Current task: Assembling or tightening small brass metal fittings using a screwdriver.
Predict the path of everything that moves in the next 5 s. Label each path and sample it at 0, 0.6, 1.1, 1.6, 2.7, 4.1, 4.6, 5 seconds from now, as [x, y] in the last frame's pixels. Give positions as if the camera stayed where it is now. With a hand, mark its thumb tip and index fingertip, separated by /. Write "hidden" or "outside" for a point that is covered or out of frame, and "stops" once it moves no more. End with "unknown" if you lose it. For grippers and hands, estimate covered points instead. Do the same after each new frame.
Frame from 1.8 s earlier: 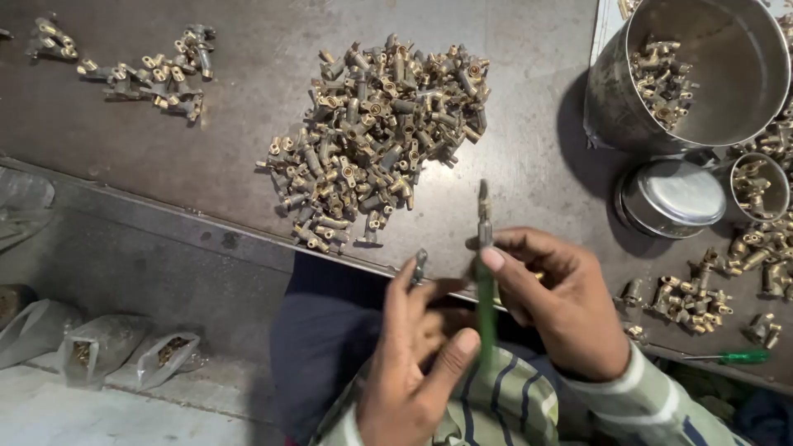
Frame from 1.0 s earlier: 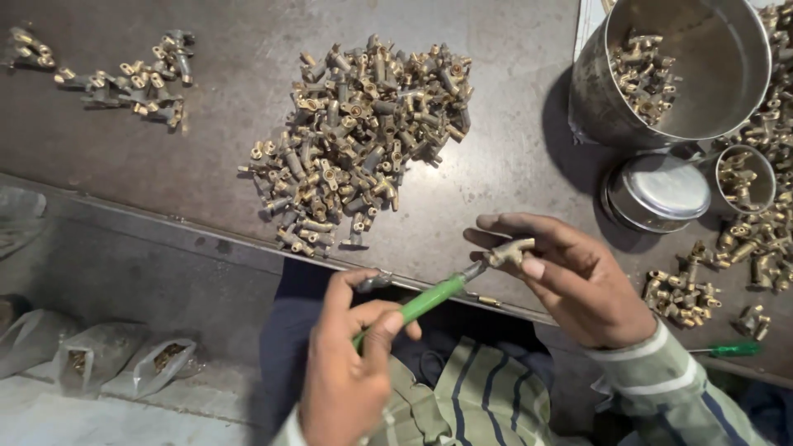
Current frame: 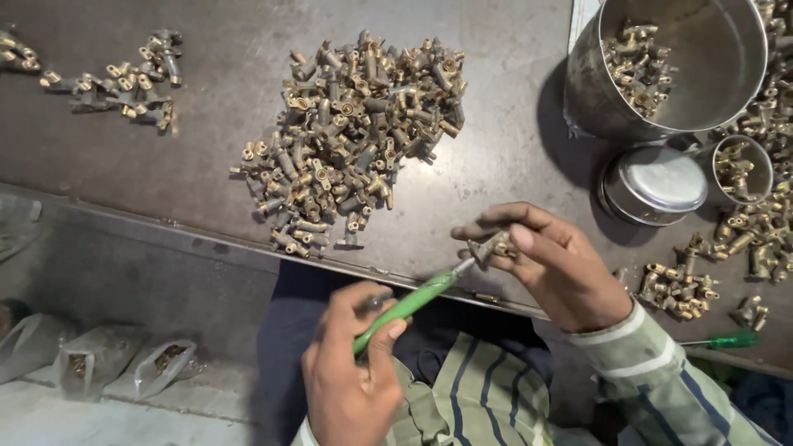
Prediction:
green-handled screwdriver: [416, 300] [426, 307] [435, 301] [419, 294] [413, 309] [357, 310] [392, 305] [344, 335]
brass valve fitting: [489, 248] [491, 242] [529, 212] [493, 251] [491, 258] hidden hidden hidden
brass valve fitting: [351, 233] [351, 233] [351, 233] [351, 233] [351, 233] [409, 251] [435, 248] [383, 282]
left hand: [388, 317]/[379, 289] [413, 324]/[399, 290] [413, 314]/[402, 284] [389, 314]/[398, 295] [394, 322]/[376, 278] [345, 331]/[326, 299] [386, 327]/[375, 282] [340, 348]/[314, 321]
right hand: [519, 233]/[489, 218] [512, 235]/[497, 225] [560, 200]/[542, 196] [508, 234]/[490, 238] [511, 257]/[495, 243] [425, 264]/[423, 257] [448, 279]/[450, 263] [438, 270]/[426, 241]

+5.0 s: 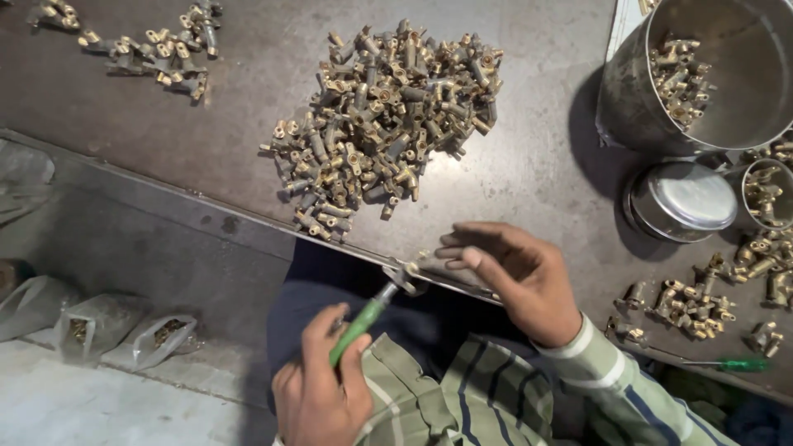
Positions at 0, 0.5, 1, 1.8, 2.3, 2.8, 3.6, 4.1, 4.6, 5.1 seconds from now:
green-handled screwdriver: [363, 322] [430, 298] [544, 324] [544, 333] [427, 279] [443, 295] [436, 297] [438, 296] [454, 301] [448, 298]
brass valve fitting: [408, 273] [516, 232] hidden hidden [514, 249] [532, 242] [521, 247] [515, 243] [519, 235] [523, 236]
left hand: [357, 335]/[335, 305] [418, 309]/[402, 263] [459, 327]/[451, 245] [433, 313]/[480, 254] [402, 297]/[386, 265] [412, 305]/[402, 270] [410, 307]/[398, 272] [413, 312]/[398, 269] [432, 315]/[428, 285] [430, 308]/[417, 271]
right hand: [463, 265]/[452, 236] [538, 211]/[516, 190] [527, 292]/[504, 260] [520, 293]/[491, 267] [520, 238]/[488, 221] [548, 245]/[517, 211] [524, 251]/[515, 230] [530, 241]/[511, 230] [531, 236]/[516, 229] [539, 231]/[515, 213]

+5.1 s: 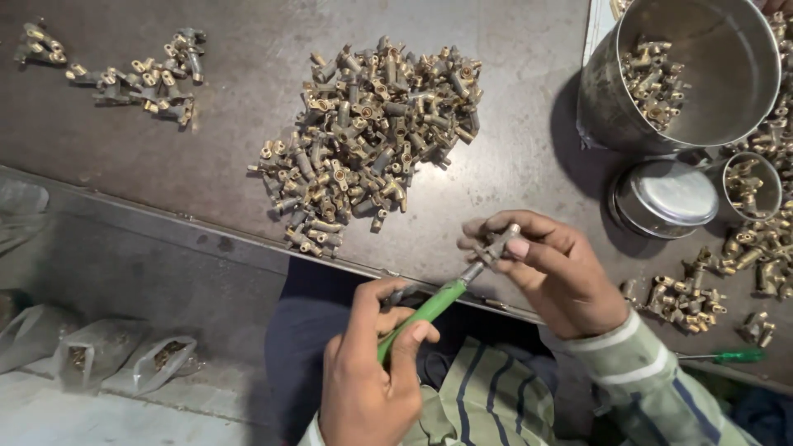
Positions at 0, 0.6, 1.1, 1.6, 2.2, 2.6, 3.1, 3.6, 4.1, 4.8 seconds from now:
green-handled screwdriver: [432, 308] [428, 304] [393, 302] [367, 303] [433, 295] [393, 345] [425, 319] [463, 302] [538, 344] [550, 340]
brass valve fitting: [441, 156] [441, 156] [441, 156] [436, 155] [489, 243] [448, 289] [473, 257] hidden hidden hidden
left hand: [415, 320]/[401, 284] [415, 312]/[395, 274] [386, 314]/[360, 285] [360, 314]/[333, 288] [421, 310]/[412, 269] [384, 356]/[361, 323] [411, 323]/[404, 289] [477, 321]/[413, 252] [451, 324]/[443, 241] [452, 321]/[468, 245]
right hand: [519, 237]/[495, 220] [519, 257]/[506, 240] [675, 112]/[673, 114] [435, 163]/[437, 147] [492, 254]/[488, 245] [456, 294]/[439, 266] [472, 258]/[457, 237] [481, 277]/[454, 259] [522, 300]/[490, 276] [533, 289]/[482, 273]

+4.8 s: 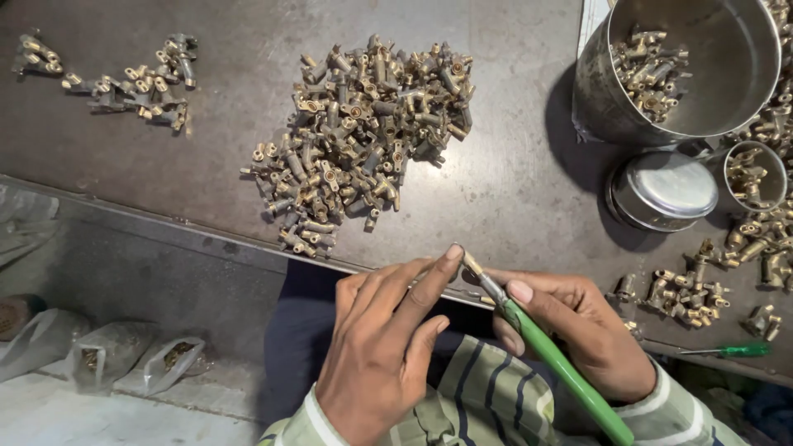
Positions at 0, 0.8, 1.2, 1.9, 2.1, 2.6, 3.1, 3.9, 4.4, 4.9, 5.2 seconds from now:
green-handled screwdriver: [539, 341] [417, 296] [430, 302] [413, 299] [417, 305] [411, 309] [410, 295] [421, 305] [433, 308] [424, 299] [421, 310]
brass valve fitting: hidden [520, 227] [503, 249] [483, 247] [490, 257] [472, 260] [470, 250] [490, 243] [513, 228] [493, 249] [488, 260]
left hand: [439, 323]/[452, 247] [401, 314]/[381, 289] [404, 319]/[391, 279] [384, 319]/[387, 286] [393, 319]/[375, 281] [384, 322]/[373, 284] [386, 313]/[381, 290] [415, 318]/[396, 284] [416, 315]/[405, 278] [414, 313]/[396, 289] [405, 321]/[385, 277]
right hand: [521, 290]/[472, 274] [552, 208]/[521, 202] [531, 256]/[500, 216] [499, 247]/[489, 230] [514, 262]/[505, 252] [492, 250]/[471, 220] [493, 235]/[473, 236] [510, 237]/[494, 226] [525, 230]/[510, 226] [530, 220]/[491, 219] [503, 260]/[489, 246]

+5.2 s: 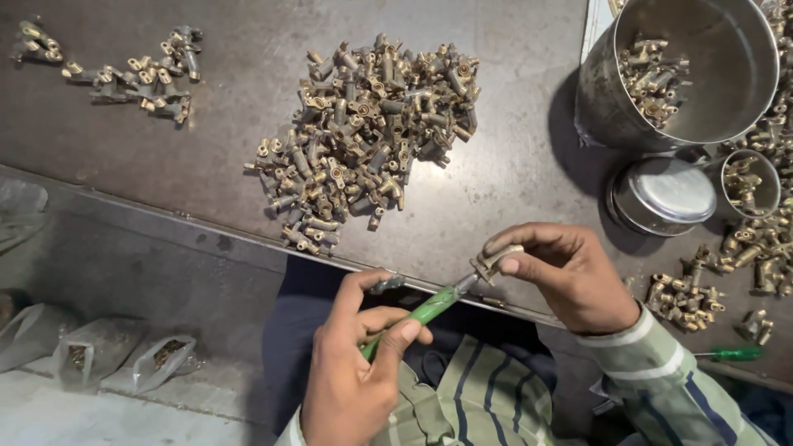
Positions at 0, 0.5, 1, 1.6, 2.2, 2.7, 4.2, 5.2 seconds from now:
green-handled screwdriver: [426, 311] [409, 300] [384, 301] [395, 299] [390, 297] [427, 288] [355, 330] [538, 341]
brass valve fitting: hidden hidden hidden [451, 126] [489, 182] [487, 247] [408, 275] [553, 304]
left hand: [410, 322]/[391, 278] [400, 309]/[378, 272] [375, 310]/[355, 282] [387, 309]/[366, 274] [383, 306]/[357, 269] [403, 314]/[419, 272] [357, 338]/[340, 312] [428, 323]/[432, 251]
right hand: [507, 264]/[493, 250] [705, 82]/[695, 94] [465, 143]/[474, 133] [451, 133]/[450, 106] [491, 198]/[490, 171] [488, 263]/[471, 242] [469, 224]/[450, 213] [510, 301]/[486, 274]

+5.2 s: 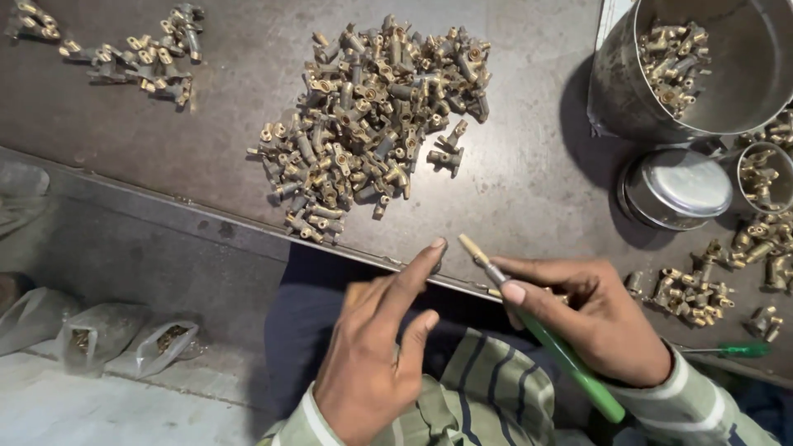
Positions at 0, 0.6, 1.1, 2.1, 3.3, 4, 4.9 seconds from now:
green-handled screwdriver: [541, 334] [545, 345] [450, 275] [426, 288] [449, 297] [434, 300] [433, 299]
brass valve fitting: [558, 297] [558, 301] [514, 256] [502, 242] [521, 231] [503, 252] [502, 259]
left hand: [430, 317]/[435, 243] [399, 304]/[462, 242] [435, 300]/[401, 253] [396, 300]/[386, 267] [433, 308]/[421, 274] [417, 306]/[408, 268] [398, 322]/[407, 297]
right hand: [513, 294]/[489, 266] [510, 296]/[479, 272] [479, 250]/[464, 244] [527, 242]/[514, 210] [542, 229]/[526, 220] [521, 256]/[505, 239] [531, 245]/[512, 233]

